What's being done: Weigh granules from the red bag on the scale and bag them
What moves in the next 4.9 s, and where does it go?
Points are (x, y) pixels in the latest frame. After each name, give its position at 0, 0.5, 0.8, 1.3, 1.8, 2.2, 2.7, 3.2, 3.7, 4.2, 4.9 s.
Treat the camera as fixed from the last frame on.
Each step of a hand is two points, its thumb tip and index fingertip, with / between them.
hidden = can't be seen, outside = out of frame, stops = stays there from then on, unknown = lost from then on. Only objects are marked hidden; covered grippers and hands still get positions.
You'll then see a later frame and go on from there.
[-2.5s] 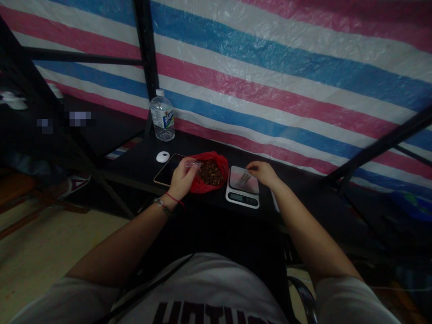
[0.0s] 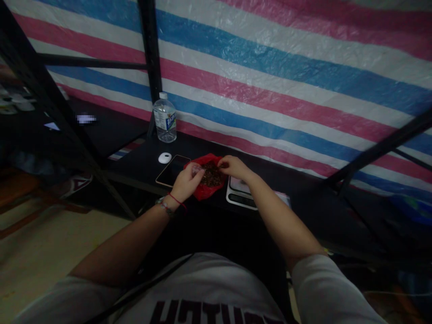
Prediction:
small clear zip bag: (195, 170) (197, 170) (197, 171) (197, 171) (200, 172) (220, 187) (241, 192) (238, 194) (242, 212) (241, 210) (248, 228)
left hand: (203, 171)/(201, 170) (204, 172)/(202, 170) (205, 172)/(202, 170) (204, 172)/(202, 170) (208, 174)/(205, 171) (227, 195)/(226, 184) (244, 200)/(247, 190) (243, 207)/(244, 192) (250, 225)/(247, 212) (248, 221)/(245, 208) (251, 242)/(255, 225)
right hand: (222, 169)/(217, 168) (253, 173)/(249, 172) (249, 174)/(246, 173) (251, 173)/(246, 173) (255, 168)/(249, 167) (251, 184)/(243, 182) (243, 192)/(241, 197) (242, 183)/(238, 186) (200, 177)/(193, 176) (202, 175)/(197, 174) (213, 174)/(207, 173)

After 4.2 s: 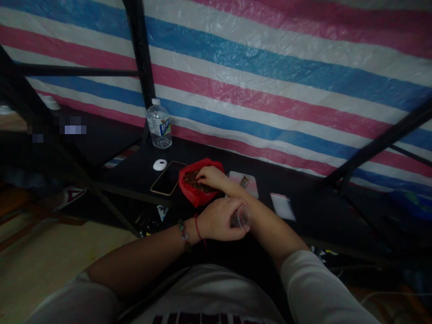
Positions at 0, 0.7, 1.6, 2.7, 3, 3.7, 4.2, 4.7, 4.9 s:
small clear zip bag: (240, 218) (249, 237) stops
left hand: (247, 229)/(244, 216) (252, 251)/(255, 233) (253, 252)/(255, 236) (252, 251)/(254, 235) stops
right hand: (199, 181)/(194, 181) (210, 179)/(204, 179) (250, 177)/(248, 174) (250, 173)/(248, 176) (251, 178)/(250, 181) (248, 178)/(249, 179) (247, 176)/(247, 173) (245, 181)/(244, 174) (246, 182)/(245, 174)

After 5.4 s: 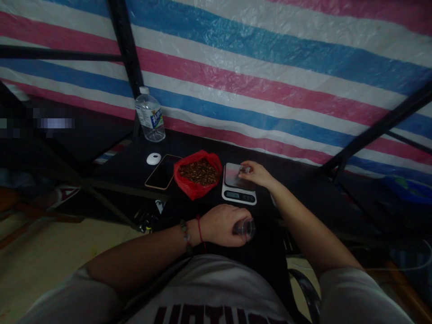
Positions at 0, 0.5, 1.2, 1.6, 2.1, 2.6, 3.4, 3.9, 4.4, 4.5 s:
small clear zip bag: (244, 228) (240, 219) (242, 229) (242, 229) (242, 230) (242, 233) (242, 232) (242, 234) stops
left hand: (247, 238)/(249, 227) (243, 229)/(245, 217) (245, 241)/(247, 226) (244, 241)/(247, 226) (243, 242)/(247, 229) (243, 245)/(247, 232) stops
right hand: (241, 172)/(241, 165) (232, 156)/(232, 155) (236, 160)/(234, 159) (237, 156)/(235, 157) (246, 169)/(243, 165) (246, 173)/(250, 161) (244, 173)/(247, 168) (243, 174)/(246, 162) stops

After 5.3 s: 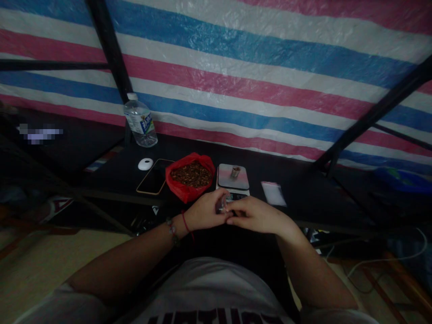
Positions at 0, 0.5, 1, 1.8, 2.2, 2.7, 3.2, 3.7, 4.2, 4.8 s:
small clear zip bag: (223, 204) (228, 218) (230, 236) stops
left hand: (231, 217)/(231, 202) (236, 239)/(236, 220) (233, 260)/(239, 238) stops
right hand: (230, 218)/(224, 222) (242, 216)/(231, 219) (204, 181)/(196, 181) (197, 175)/(191, 175) (207, 168)/(202, 167) (239, 167)/(234, 167) (239, 168)/(234, 168) (237, 164)/(233, 161) (226, 160)/(222, 157) (196, 174)/(188, 170)

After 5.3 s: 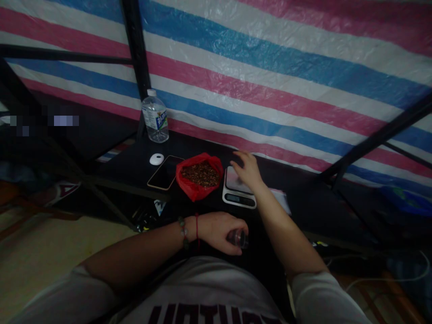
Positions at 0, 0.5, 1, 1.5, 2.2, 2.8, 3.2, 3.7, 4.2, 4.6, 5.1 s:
small clear cup: (242, 176) (242, 176) (242, 173) (241, 176) (241, 176) (244, 175) (238, 191) (237, 192) (242, 178) stops
small clear zip bag: (238, 238) (238, 240) (237, 238) (225, 194) (215, 184) (220, 189) (224, 196) (223, 195) (219, 193) (218, 203) (235, 200)
left hand: (240, 258)/(248, 240) (240, 260)/(247, 243) (239, 257)/(246, 241) (231, 203)/(230, 197) (223, 184)/(219, 179) (229, 194)/(226, 186) (231, 204)/(229, 193) (234, 202)/(230, 191) (228, 190)/(230, 186) (221, 186)/(234, 196) (233, 200)/(237, 200)
right hand: (230, 164)/(230, 155) (242, 172)/(238, 165) (239, 171)/(239, 160) (262, 169)/(264, 161) (267, 184)/(262, 181) (241, 180)/(241, 169) (235, 197)/(235, 187) (237, 198)/(237, 179) (241, 180)/(243, 173) (238, 190)/(232, 182) (245, 189)/(245, 193)

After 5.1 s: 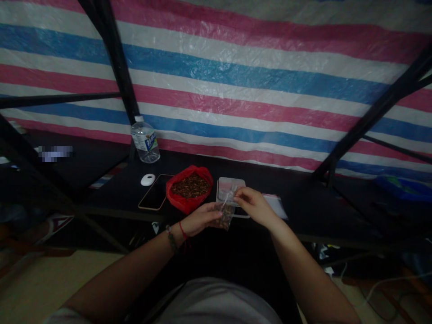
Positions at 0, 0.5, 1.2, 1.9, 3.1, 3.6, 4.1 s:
small clear zip bag: (225, 212) (225, 205) (222, 206) (223, 205) (224, 204) (242, 188) hidden
left hand: (223, 212)/(229, 212) (226, 212)/(226, 209) (216, 196)/(215, 197) (218, 200)/(217, 201) (214, 199)/(214, 200) (213, 198)/(216, 192) (194, 188)/(197, 186)
right hand: (234, 199)/(235, 203) (233, 198)/(233, 196) (228, 198)/(229, 199) (227, 199)/(229, 201) (231, 199)/(233, 202) (246, 186)/(246, 187) unknown

